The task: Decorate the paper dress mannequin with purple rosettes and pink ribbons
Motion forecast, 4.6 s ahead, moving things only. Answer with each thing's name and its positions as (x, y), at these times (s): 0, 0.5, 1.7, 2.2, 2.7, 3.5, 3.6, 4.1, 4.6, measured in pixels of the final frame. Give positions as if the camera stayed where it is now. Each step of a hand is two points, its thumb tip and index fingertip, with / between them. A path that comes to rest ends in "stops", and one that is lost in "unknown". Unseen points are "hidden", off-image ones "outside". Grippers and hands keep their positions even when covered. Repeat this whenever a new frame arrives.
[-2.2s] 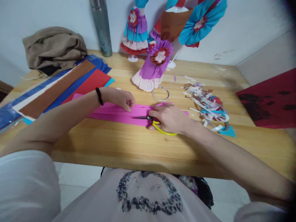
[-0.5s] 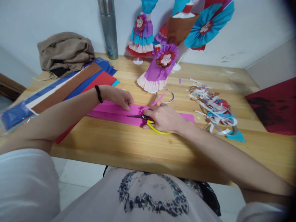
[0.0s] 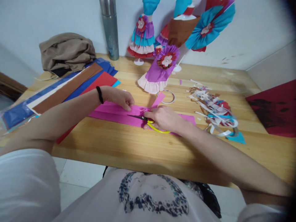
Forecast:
scissors with yellow and red handles: (148, 120) (162, 126) (152, 125) (152, 124) (149, 124) (145, 123) (145, 123) (145, 123) (155, 127)
large pink crepe paper sheet: (128, 117) (139, 124) (140, 125) (143, 126) (142, 126) (141, 126) (141, 126) (140, 126) (143, 124)
narrow pink crepe paper strip: (157, 101) (168, 106) (160, 106) (160, 105) (153, 104) stops
left hand: (130, 111)/(124, 109) (141, 118)/(137, 113) (141, 116)/(137, 114) (128, 118)/(124, 114) (127, 115)/(122, 112) (127, 115)/(122, 113) (127, 116)/(122, 114) (127, 116)/(122, 113) (127, 113)/(122, 112)
right hand: (142, 127)/(147, 119) (158, 131)/(160, 124) (146, 132)/(152, 125) (146, 130)/(152, 124) (144, 130)/(147, 121) (141, 126)/(143, 122) (140, 126)/(143, 122) (140, 129)/(145, 122) (147, 133)/(151, 124)

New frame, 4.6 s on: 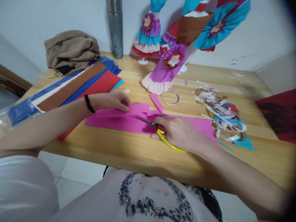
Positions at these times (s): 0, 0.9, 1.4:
scissors with yellow and red handles: (158, 129) (147, 125) (144, 121)
large pink crepe paper sheet: (146, 125) (154, 116) (158, 118)
narrow pink crepe paper strip: (157, 105) (154, 104) (149, 105)
left hand: (130, 114)/(125, 112) (130, 103)/(130, 103) (131, 106)/(134, 100)
right hand: (150, 134)/(154, 125) (138, 118)/(139, 130) (132, 113)/(136, 124)

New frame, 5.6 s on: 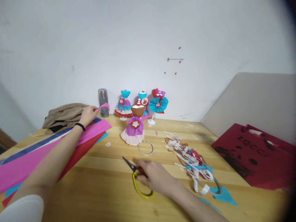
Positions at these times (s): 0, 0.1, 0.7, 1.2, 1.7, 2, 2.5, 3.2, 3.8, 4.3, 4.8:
narrow pink crepe paper strip: hidden hidden (153, 132) (151, 137) (143, 153) (143, 138) (144, 134) (147, 143) (146, 143) (147, 136) (150, 129)
right hand: (141, 176)/(135, 164) (141, 171)/(136, 159) (162, 121)/(162, 122) (166, 120)/(168, 124) (156, 136)/(156, 135) (159, 134)/(159, 131) (178, 119)/(166, 116) (163, 126)/(165, 128) (170, 124)/(170, 118) (171, 134)/(169, 128) (170, 127)/(168, 123)

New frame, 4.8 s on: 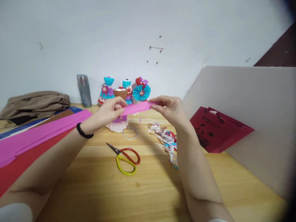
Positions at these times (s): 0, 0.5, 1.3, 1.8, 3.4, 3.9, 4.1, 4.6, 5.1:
narrow pink crepe paper strip: (131, 110) (134, 107) (131, 123) (125, 133) (145, 113) (152, 109) (150, 106) (150, 101) (152, 99)
left hand: (125, 111)/(127, 109) (131, 111)/(133, 105) (134, 126)/(133, 127) (142, 119)/(132, 129) (136, 121)/(126, 125) (129, 124)/(130, 120) (128, 115)/(126, 112) (123, 105)/(122, 102) (123, 107)/(122, 105)
right hand: (149, 106)/(148, 103) (151, 103)/(151, 102) (146, 104)/(151, 109) (143, 109)/(147, 113) (159, 99)/(164, 103) (175, 91)/(179, 97) (178, 91)/(180, 96) (176, 92)/(179, 97) (178, 89)/(182, 95)

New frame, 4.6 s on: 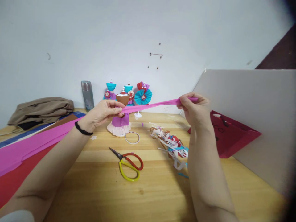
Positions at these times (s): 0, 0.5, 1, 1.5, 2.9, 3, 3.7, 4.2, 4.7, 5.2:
narrow pink crepe paper strip: (152, 105) (154, 104) (153, 108) (144, 127) (138, 131) (137, 131) (135, 132) (142, 126) (141, 124) (139, 124)
left hand: (125, 110)/(124, 107) (125, 111)/(124, 110) (124, 118)/(119, 121) (143, 123)/(146, 128) (145, 122)/(143, 133) (145, 122)/(145, 132) (144, 129)/(140, 135) (143, 127)/(140, 135) (141, 128)/(137, 131) (140, 130)/(136, 131)
right hand: (177, 96)/(180, 101) (179, 94)/(183, 100) (177, 97)/(182, 101) (150, 112)/(156, 116) (149, 111)/(156, 116) (148, 113)/(154, 117) (149, 109)/(155, 115) (159, 101)/(165, 109) (162, 101)/(166, 108) (162, 101)/(166, 108)

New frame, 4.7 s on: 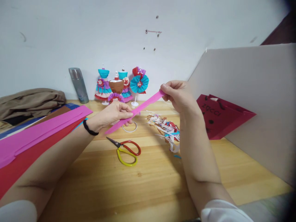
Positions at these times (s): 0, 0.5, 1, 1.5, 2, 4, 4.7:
narrow pink crepe paper strip: (136, 112) (134, 111) (128, 113) (128, 111) (124, 104) (132, 113) (129, 117)
left hand: (136, 116)/(133, 119) (136, 117)/(132, 119) (126, 119)/(126, 117) (132, 114)/(125, 120) (126, 109)/(117, 115) unknown
right hand: (158, 85)/(163, 92) (158, 84)/(163, 92) (151, 89)/(156, 95) (149, 90)/(154, 97) (146, 93)/(149, 98) (133, 104)/(132, 113) (135, 119)/(143, 120)

